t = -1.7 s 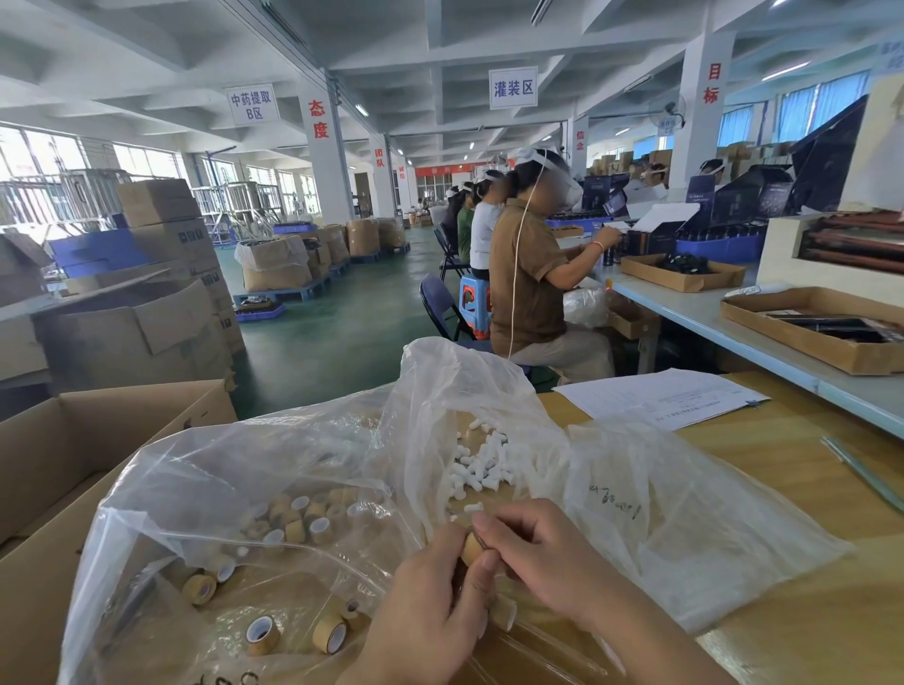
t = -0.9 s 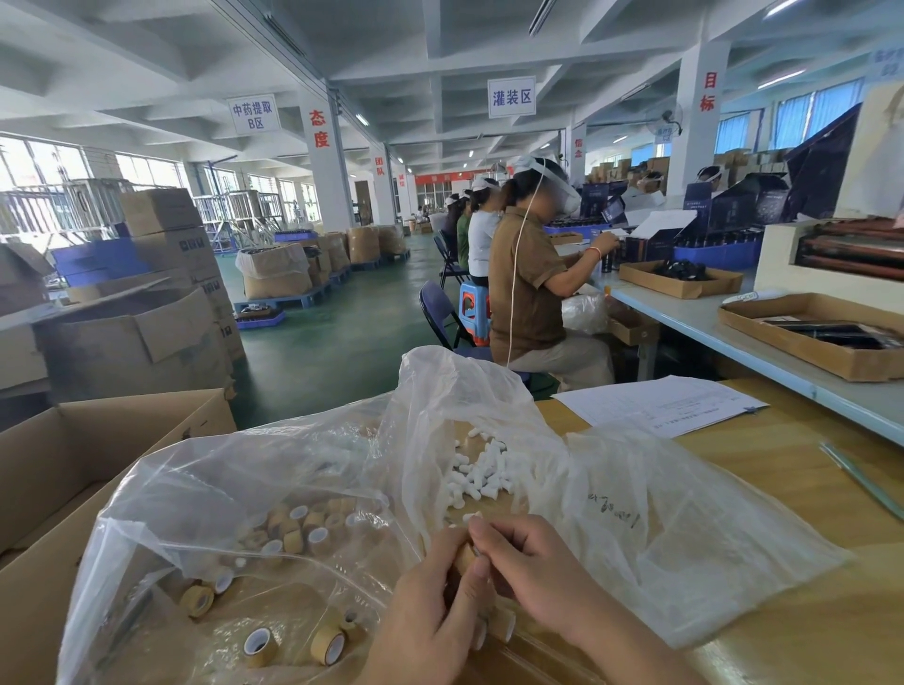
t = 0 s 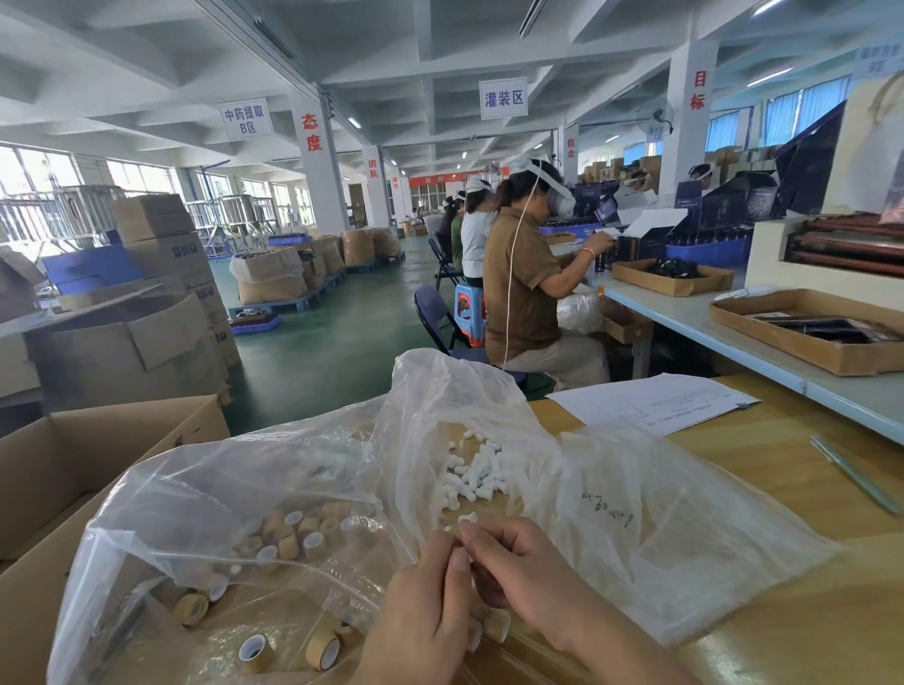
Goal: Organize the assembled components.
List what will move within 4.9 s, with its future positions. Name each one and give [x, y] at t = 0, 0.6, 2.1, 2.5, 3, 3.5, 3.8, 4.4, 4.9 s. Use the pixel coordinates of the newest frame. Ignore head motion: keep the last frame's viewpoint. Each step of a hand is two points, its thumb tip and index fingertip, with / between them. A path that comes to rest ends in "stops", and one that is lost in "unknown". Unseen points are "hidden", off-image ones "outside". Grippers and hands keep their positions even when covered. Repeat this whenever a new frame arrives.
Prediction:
clear pipette tube: hidden hidden hidden hidden hidden hidden hidden [595, 460] [538, 455]
left hand: [462, 553]/[470, 565] [461, 549]/[471, 566] [329, 554]/[329, 580] [305, 575]/[298, 513] [332, 577]/[317, 534] [370, 548]/[371, 521] [340, 524]/[355, 509] [310, 518]/[346, 530] [341, 518]/[367, 543]
right hand: [457, 521]/[475, 573] [454, 520]/[472, 573] [639, 455]/[635, 474] [634, 515]/[646, 498] [602, 501]/[613, 496] [594, 513]/[606, 531] [595, 505]/[617, 530] [561, 453]/[560, 462] [474, 513]/[469, 506]

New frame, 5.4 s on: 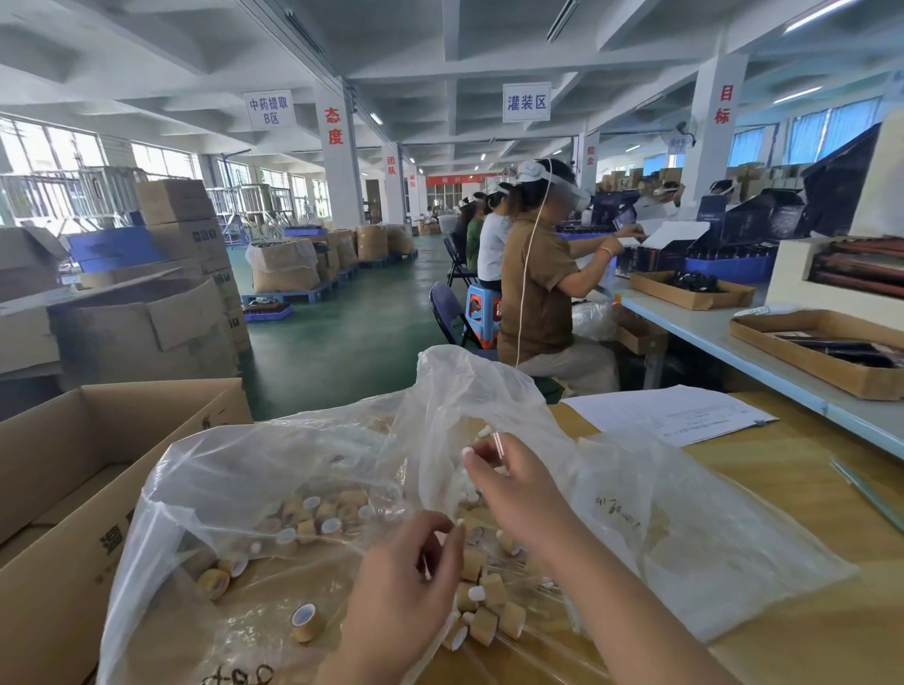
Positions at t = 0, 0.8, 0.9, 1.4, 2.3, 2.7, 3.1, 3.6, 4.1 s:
clear pipette tube: [499, 446] [501, 529] [501, 533] [511, 512] [504, 521] [505, 516] [505, 515] [494, 510] [493, 502]
white rubber bulb: [468, 453] [508, 461] [508, 464] [570, 460] [554, 471] [548, 476] [546, 475] [545, 471] [538, 471]
left hand: [469, 535]/[465, 545] [512, 578]/[517, 562] [506, 573]/[507, 564] [473, 556]/[478, 567] [471, 556]/[475, 554] [474, 559]/[476, 555] [476, 553]/[477, 552] [465, 541]/[468, 560] [464, 543]/[459, 562]
right hand: [461, 448]/[462, 460] [503, 453]/[497, 470] [503, 455]/[500, 469] [566, 454]/[558, 440] [556, 464]/[547, 453] [548, 467]/[542, 456] [546, 467]/[541, 457] [544, 465]/[536, 465] [537, 466]/[535, 475]

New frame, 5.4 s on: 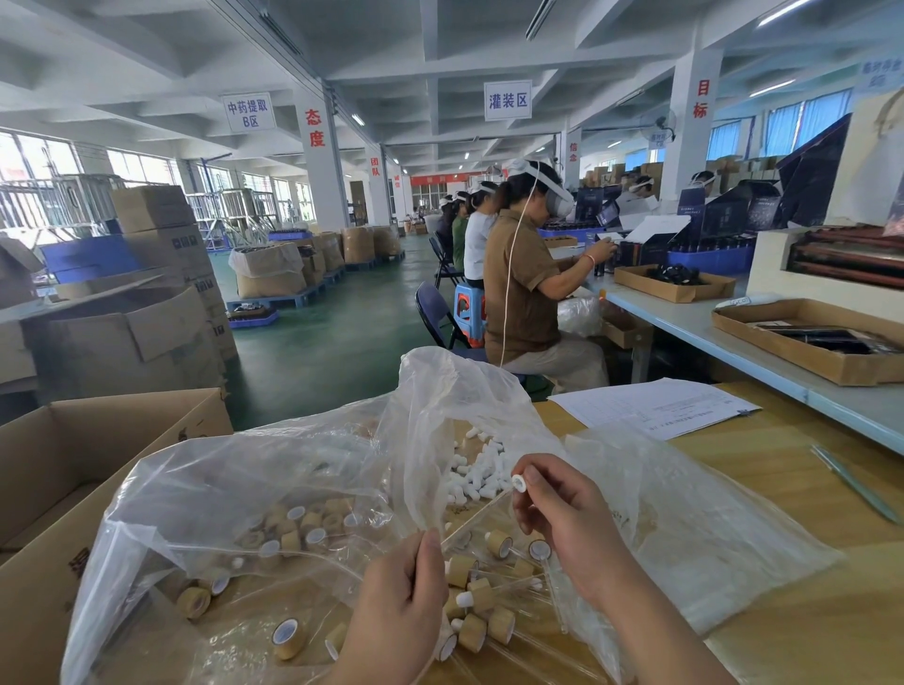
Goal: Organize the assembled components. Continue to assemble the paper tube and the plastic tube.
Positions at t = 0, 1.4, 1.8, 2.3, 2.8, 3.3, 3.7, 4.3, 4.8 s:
left hand: [430, 530]/[428, 595] [421, 524]/[437, 612] [420, 517]/[437, 611] [429, 529]/[446, 619] [426, 530]/[449, 626] [425, 533]/[431, 607] [430, 530]/[451, 630] [437, 529]/[439, 593] [442, 540]/[446, 593]

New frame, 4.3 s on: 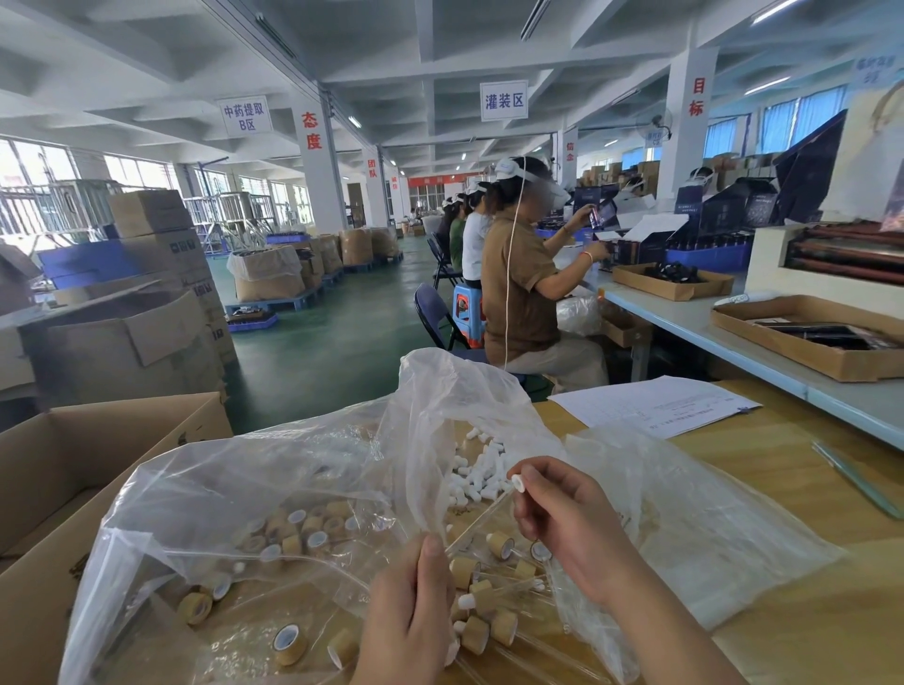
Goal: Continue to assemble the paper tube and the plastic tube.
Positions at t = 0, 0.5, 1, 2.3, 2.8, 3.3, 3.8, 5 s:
tan tube collar with white lining: hidden hidden hidden [385, 527] [401, 522] [418, 519] [469, 549] [470, 551]
clear pipette tube: [477, 523] [481, 524] [480, 526] [446, 544] [446, 532] [448, 534] hidden hidden
white rubber bulb: [518, 483] [520, 490] [511, 488] [418, 536] [416, 520] [418, 522] [448, 533] [462, 560]
left hand: [438, 531]/[441, 596] [443, 542]/[448, 595] [455, 548]/[447, 595] [386, 514]/[403, 503] [399, 510]/[420, 492] [425, 517]/[435, 500] [456, 532]/[483, 539] [457, 538]/[455, 596]
right hand: [517, 474]/[505, 485] [519, 472]/[504, 495] [512, 470]/[499, 491] [444, 548]/[441, 578] [448, 530]/[453, 550] [444, 533]/[431, 533] [447, 555]/[429, 506] [471, 554]/[474, 568]

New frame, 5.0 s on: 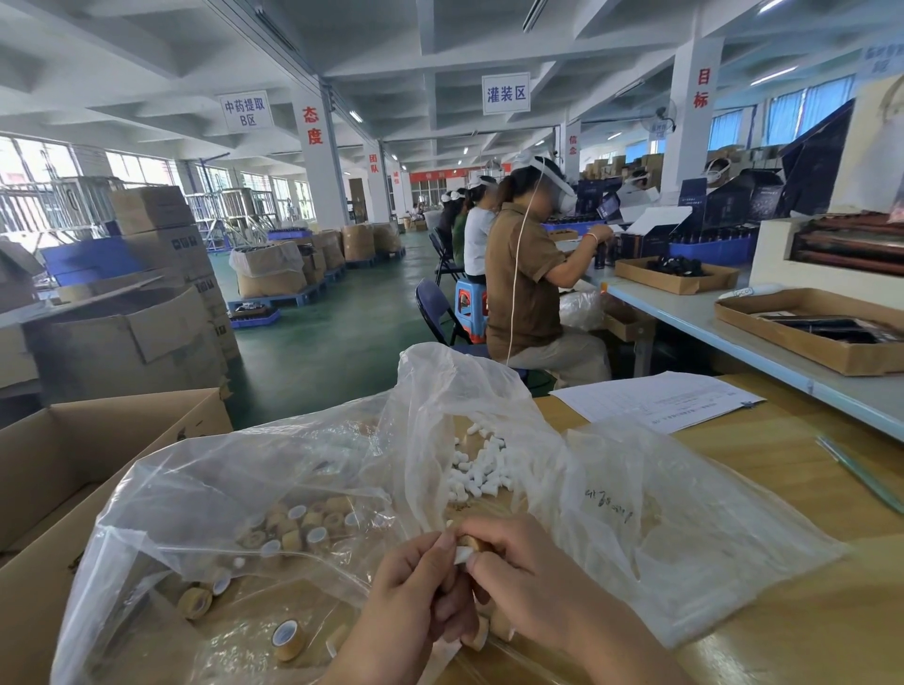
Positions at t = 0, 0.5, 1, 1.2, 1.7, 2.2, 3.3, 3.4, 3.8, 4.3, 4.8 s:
tan tube collar with white lining: [470, 547] [454, 544] [461, 553] [461, 553] hidden hidden [496, 669] stops
white rubber bulb: [462, 555] [443, 545] [453, 559] [452, 560] hidden hidden [477, 659] stops
left hand: [456, 534]/[454, 592] [436, 520]/[448, 580] [443, 530]/[450, 583] [451, 528]/[449, 584] [417, 515]/[415, 570] [408, 520]/[412, 565] [414, 545]/[403, 584] [340, 523]/[340, 573] [311, 557]/[290, 505] [302, 579]/[297, 602] [318, 582]/[326, 567]
right hand: [471, 549]/[474, 563] [437, 545]/[422, 542] [455, 538]/[468, 577] [449, 540]/[459, 578] [459, 531]/[480, 568] [450, 538]/[468, 594] [617, 502]/[632, 523] [629, 508]/[636, 520] [627, 455]/[618, 461] [596, 440]/[592, 455] [515, 497]/[496, 480]

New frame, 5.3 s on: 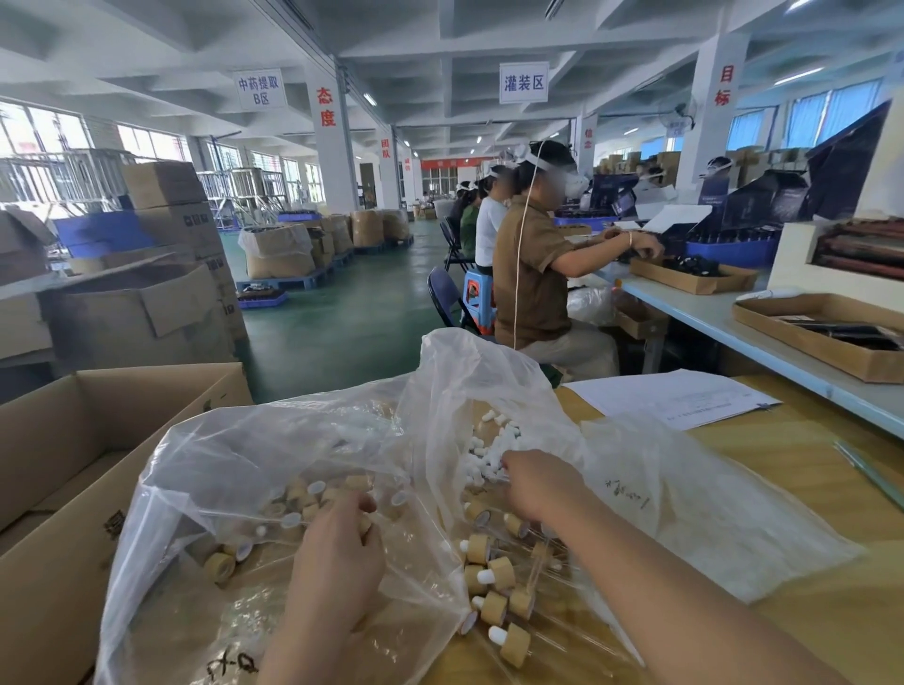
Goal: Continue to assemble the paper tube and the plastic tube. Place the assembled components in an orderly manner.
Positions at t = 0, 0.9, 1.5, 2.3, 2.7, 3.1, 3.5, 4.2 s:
tan tube collar with white lining: [362, 524] [454, 552] [456, 552] [467, 569] [460, 562] [461, 569] [448, 550] [439, 536]
clear pipette tube: hidden hidden [545, 498] [495, 512] [482, 521] [487, 525] [475, 515] [511, 494]
white rubber bulb: hidden [491, 505] [494, 523] [460, 532] [452, 537] [452, 544] [443, 523] [472, 507]
left hand: [366, 523]/[373, 507] [482, 526]/[507, 508] [503, 536]/[506, 511] [450, 500]/[467, 565] [439, 494]/[438, 566] [441, 501]/[438, 576] [424, 492]/[434, 552] [478, 524]/[474, 496]
right hand: [518, 477]/[505, 463] [485, 500]/[489, 512] [490, 493]/[507, 532] [534, 458]/[507, 503] [516, 473]/[497, 512] [513, 487]/[495, 519] [507, 487]/[485, 514] [546, 456]/[530, 491]

